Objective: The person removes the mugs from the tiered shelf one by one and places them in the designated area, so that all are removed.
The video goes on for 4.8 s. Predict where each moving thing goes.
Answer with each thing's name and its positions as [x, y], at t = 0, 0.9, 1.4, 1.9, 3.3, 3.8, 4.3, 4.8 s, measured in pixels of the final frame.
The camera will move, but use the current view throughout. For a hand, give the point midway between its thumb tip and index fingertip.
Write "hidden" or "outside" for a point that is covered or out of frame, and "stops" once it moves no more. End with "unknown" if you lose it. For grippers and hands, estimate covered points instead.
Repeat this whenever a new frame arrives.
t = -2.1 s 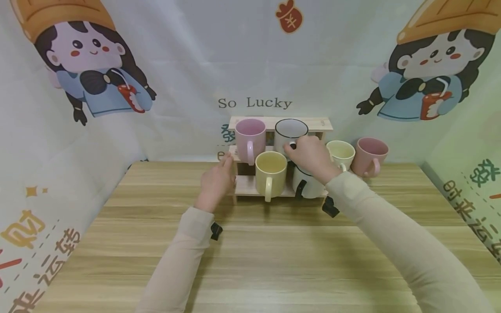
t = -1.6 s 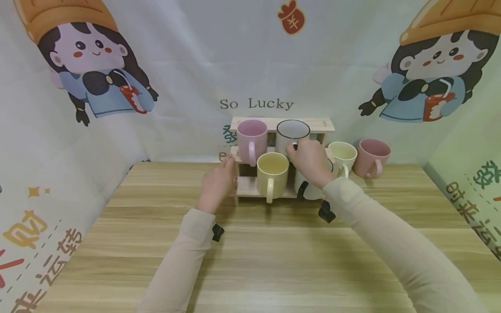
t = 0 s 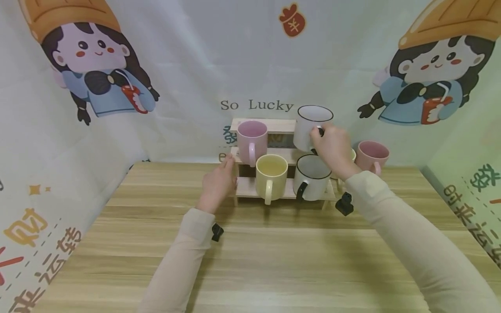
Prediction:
white mug with black rim: [312, 127] [339, 132] [357, 143] [368, 155] [364, 178] [361, 180] [359, 178] [357, 178]
right hand: [309, 136] [336, 141] [354, 153] [362, 163] [355, 183] [353, 185] stops

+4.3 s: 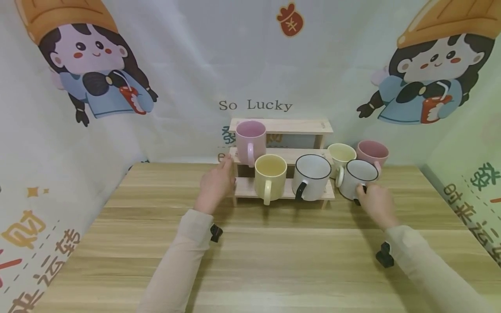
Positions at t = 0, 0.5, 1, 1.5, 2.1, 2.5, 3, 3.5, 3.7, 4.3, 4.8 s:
right hand: [349, 188] [350, 187] [347, 179] [332, 167] [307, 159] [287, 157] [268, 153] [256, 149] [253, 149] [244, 153] [245, 151]

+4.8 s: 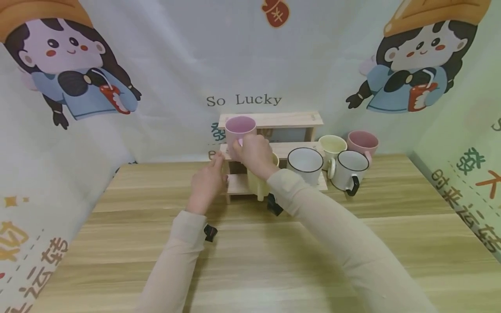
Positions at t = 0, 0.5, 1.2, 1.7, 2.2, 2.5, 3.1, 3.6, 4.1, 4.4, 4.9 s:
light pink mug: [240, 136] [238, 136] [232, 125] [246, 121] [264, 118] [278, 118] [300, 119] [318, 123] [346, 128] [363, 131] [390, 142]
right hand: [235, 148] [235, 144] [235, 139] [248, 135] [266, 132] [278, 133] [298, 133] [318, 138] [341, 144] [358, 147] [381, 154]

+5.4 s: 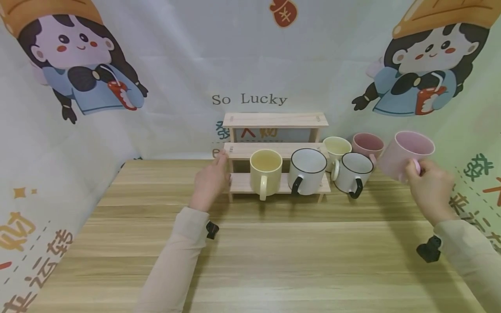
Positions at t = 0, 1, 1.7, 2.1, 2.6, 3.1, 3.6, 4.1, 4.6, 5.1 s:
light pink mug: [404, 156] [393, 172] stops
right hand: [395, 170] [385, 181] [381, 184] [377, 184] [382, 180] [374, 176] [357, 180] [338, 183] [313, 185] [296, 187]

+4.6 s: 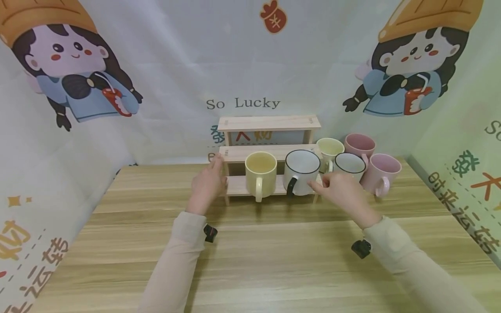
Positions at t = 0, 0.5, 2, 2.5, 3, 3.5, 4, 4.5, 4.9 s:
white mug with black rim: [301, 172] [301, 172] [310, 172] [317, 178] [331, 181] [339, 181] [343, 181] [345, 192] [342, 193]
right hand: [307, 185] [291, 188] [311, 183] [319, 188] [332, 191] [340, 192] [344, 192] [347, 199] [342, 200]

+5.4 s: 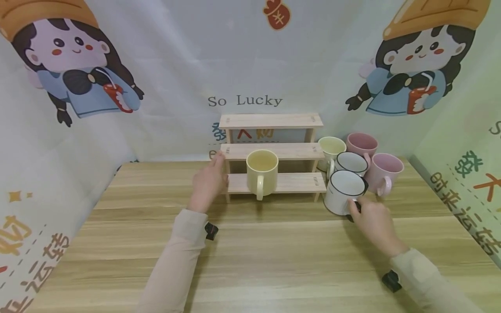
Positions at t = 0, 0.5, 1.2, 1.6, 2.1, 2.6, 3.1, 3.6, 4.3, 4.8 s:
yellow mug: [262, 172] [262, 172] [262, 172] [262, 172] [262, 172] [263, 171] [267, 171] [268, 171] [278, 179] [295, 182]
right hand: [341, 201] [344, 200] [319, 194] [295, 190] [264, 190] [260, 189] [269, 184] [268, 181] [281, 185] [299, 189]

